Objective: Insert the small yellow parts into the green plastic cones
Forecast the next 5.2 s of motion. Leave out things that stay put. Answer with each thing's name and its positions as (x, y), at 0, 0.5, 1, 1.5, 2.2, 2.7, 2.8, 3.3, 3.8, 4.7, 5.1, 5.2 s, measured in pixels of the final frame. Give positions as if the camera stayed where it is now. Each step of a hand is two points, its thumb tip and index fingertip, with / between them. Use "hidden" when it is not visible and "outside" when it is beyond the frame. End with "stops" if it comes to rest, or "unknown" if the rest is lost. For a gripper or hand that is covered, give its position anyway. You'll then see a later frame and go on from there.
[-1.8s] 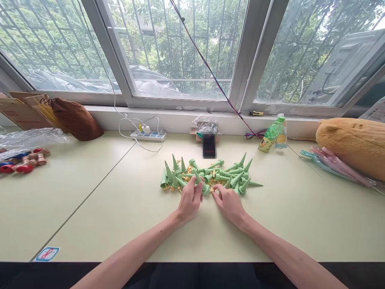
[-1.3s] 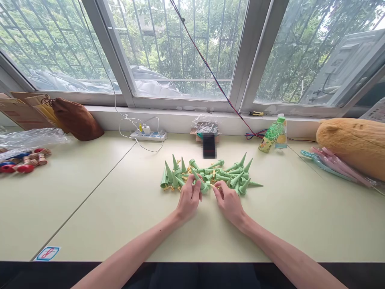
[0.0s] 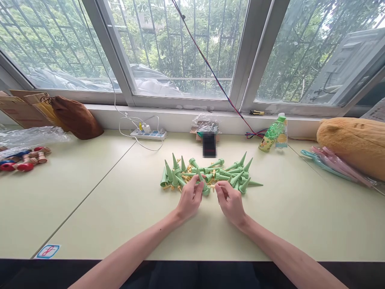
green plastic cone: (201, 179) (203, 179) (205, 181) (206, 183) (204, 181) (202, 180) (202, 180) (203, 181) (206, 184) (207, 185) (210, 189) (211, 189)
left hand: (204, 182)/(207, 179) (206, 184)/(208, 182) (208, 186)/(209, 184) (208, 187)/(210, 186) (207, 185)/(208, 184) (206, 182)/(207, 181) (206, 182)/(207, 182) (207, 184)/(208, 183) (208, 189)/(209, 187) (208, 188)/(210, 186) (210, 194)/(214, 191) (211, 195)/(215, 189)
right hand: (217, 188)/(215, 190) (218, 187)/(216, 191) (218, 187)/(216, 191) (219, 187)/(216, 191) (217, 187)/(215, 190) (213, 192)/(211, 185) (212, 193)/(211, 188) (211, 193)/(211, 190) (212, 191)/(213, 194) (214, 187)/(217, 197) (215, 186)/(221, 199) (215, 185)/(221, 198)

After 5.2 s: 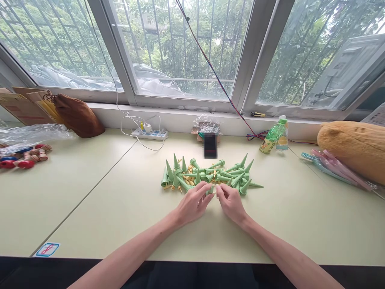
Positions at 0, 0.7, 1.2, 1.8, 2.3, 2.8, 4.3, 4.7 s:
left hand: (211, 196)/(216, 190) (211, 192)/(203, 204) (215, 197)/(208, 202) (213, 195)/(214, 193) (207, 186)/(209, 205) (213, 193)/(209, 201) (211, 194)/(219, 186) (211, 190)/(207, 202)

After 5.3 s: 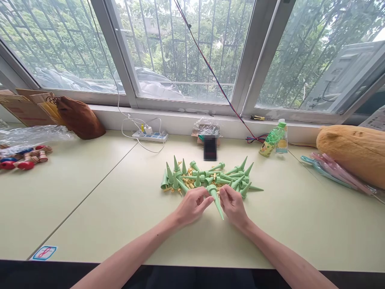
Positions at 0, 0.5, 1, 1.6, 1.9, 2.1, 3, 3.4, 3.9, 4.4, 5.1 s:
left hand: (213, 197)/(207, 204) (214, 202)/(210, 198) (210, 199)/(217, 195) (206, 190)/(208, 207) (210, 194)/(205, 211) (212, 196)/(206, 208) (212, 200)/(219, 189) (210, 192)/(211, 191) (211, 194)/(211, 211) (213, 197)/(203, 210) (214, 201)/(205, 205)

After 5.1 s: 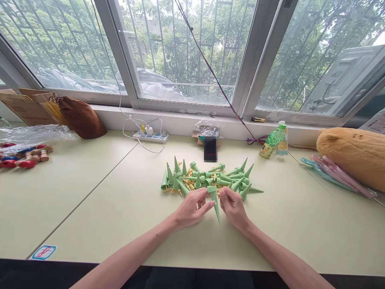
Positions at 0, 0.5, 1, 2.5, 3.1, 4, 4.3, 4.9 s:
left hand: (214, 202)/(205, 206) (213, 203)/(208, 206) (210, 201)/(220, 196) (214, 203)/(209, 201) (209, 200)/(219, 192) (212, 195)/(201, 209) (215, 201)/(205, 206) (209, 200)/(217, 193)

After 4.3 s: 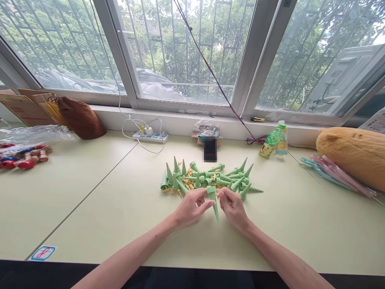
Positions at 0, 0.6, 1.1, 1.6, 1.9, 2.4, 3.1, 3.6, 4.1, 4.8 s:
green plastic cone: (214, 201) (212, 198) (215, 196) (212, 196) (211, 193) (212, 195) (215, 197) stops
left hand: (215, 201)/(205, 206) (209, 200)/(217, 193) (210, 196)/(211, 192) (211, 196)/(204, 210) (214, 202)/(207, 204) (215, 206)/(213, 201) (210, 198)/(216, 191) (212, 197)/(205, 208) (215, 201)/(208, 202) (214, 206)/(215, 200)

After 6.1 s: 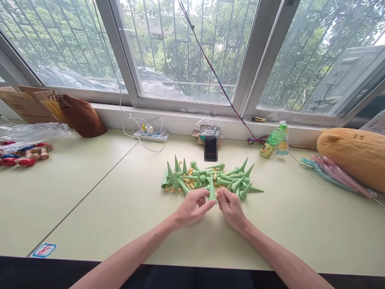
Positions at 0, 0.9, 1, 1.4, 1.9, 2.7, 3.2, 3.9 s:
left hand: (215, 201)/(205, 205) (213, 202)/(220, 192) (213, 200)/(218, 201) (214, 198)/(206, 210) (215, 197)/(210, 209) (216, 198)/(209, 210) (216, 197)/(210, 210) (216, 201)/(219, 201)
right hand: (219, 192)/(225, 203) (218, 190)/(223, 204) (217, 191)/(222, 205) (216, 193)/(221, 206) (217, 195)/(224, 207) (217, 195)/(225, 208) (216, 195)/(224, 208) (216, 200)/(220, 213)

